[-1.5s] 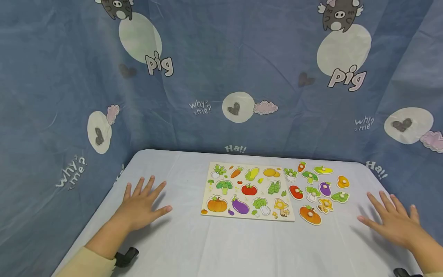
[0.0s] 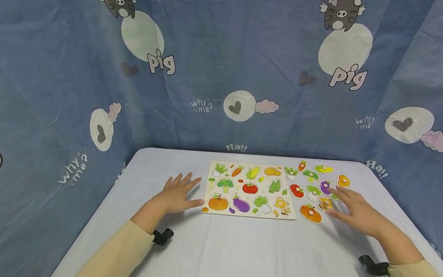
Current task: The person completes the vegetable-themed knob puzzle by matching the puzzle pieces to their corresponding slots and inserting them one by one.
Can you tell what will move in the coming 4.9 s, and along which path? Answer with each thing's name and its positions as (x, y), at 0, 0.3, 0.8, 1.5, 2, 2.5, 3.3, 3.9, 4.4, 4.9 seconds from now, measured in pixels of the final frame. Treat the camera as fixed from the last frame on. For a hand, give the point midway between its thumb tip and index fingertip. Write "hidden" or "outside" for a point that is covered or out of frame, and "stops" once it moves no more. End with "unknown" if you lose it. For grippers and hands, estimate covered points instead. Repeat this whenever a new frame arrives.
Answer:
orange pumpkin puzzle piece: (311, 214) (311, 214) (311, 214) (311, 214) (310, 213) (311, 213) (311, 213) (312, 213) (309, 208) (298, 204)
right hand: (318, 199) (312, 202) (305, 207) (301, 213) (300, 213) (300, 213) (301, 213) (303, 212) (300, 210) (290, 205)

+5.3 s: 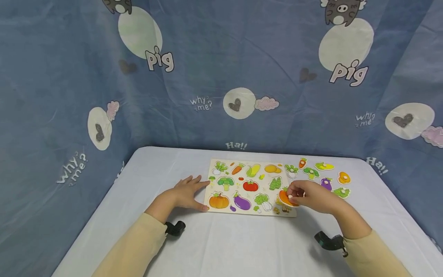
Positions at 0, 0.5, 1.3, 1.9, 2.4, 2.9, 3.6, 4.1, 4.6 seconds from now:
orange pumpkin puzzle piece: (289, 198) (279, 197) (251, 197) (230, 199) (219, 200) stops
right hand: (282, 199) (272, 197) (245, 198) (224, 198) (214, 199) (211, 200) (211, 201) (211, 200) (215, 199)

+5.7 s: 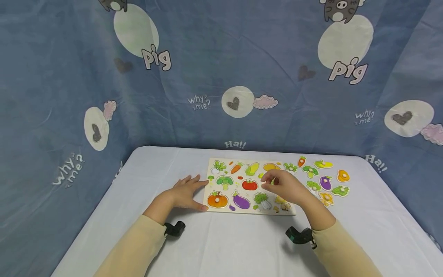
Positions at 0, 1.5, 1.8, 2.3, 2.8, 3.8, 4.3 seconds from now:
right hand: (255, 185) (287, 184) stops

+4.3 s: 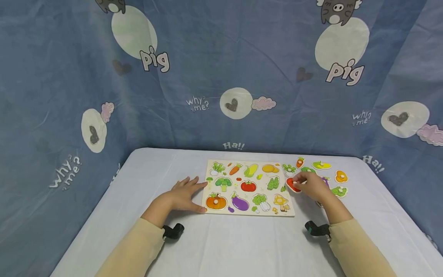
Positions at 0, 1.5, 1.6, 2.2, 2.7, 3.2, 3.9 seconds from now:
red tomato puzzle piece: (293, 185) (273, 182) (271, 182) (254, 183) (249, 185) stops
right hand: (285, 184) (265, 180) (263, 180) (246, 182) (242, 184) stops

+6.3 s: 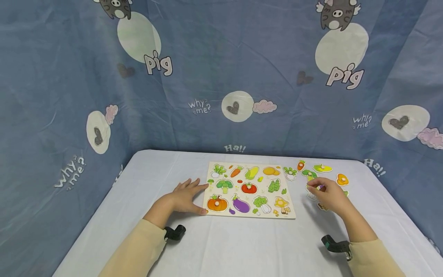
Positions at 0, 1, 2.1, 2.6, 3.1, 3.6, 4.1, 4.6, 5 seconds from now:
green and white cabbage puzzle piece: (312, 192) (313, 192) (310, 191) (304, 190) (294, 193) (286, 196) (278, 198) (268, 202) (264, 203)
right hand: (299, 186) (305, 191) (303, 191) (296, 191) (287, 193) (280, 196) (272, 198) (262, 201) (258, 203)

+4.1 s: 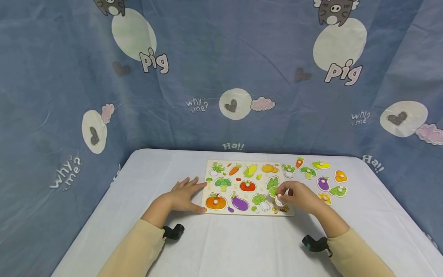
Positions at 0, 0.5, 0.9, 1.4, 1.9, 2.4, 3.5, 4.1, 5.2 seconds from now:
green and white cabbage puzzle piece: (277, 196) (267, 200) (262, 201) stops
right hand: (270, 196) (261, 199) (256, 201) (254, 202) (254, 202) (254, 202) (272, 195) (290, 194) (312, 193)

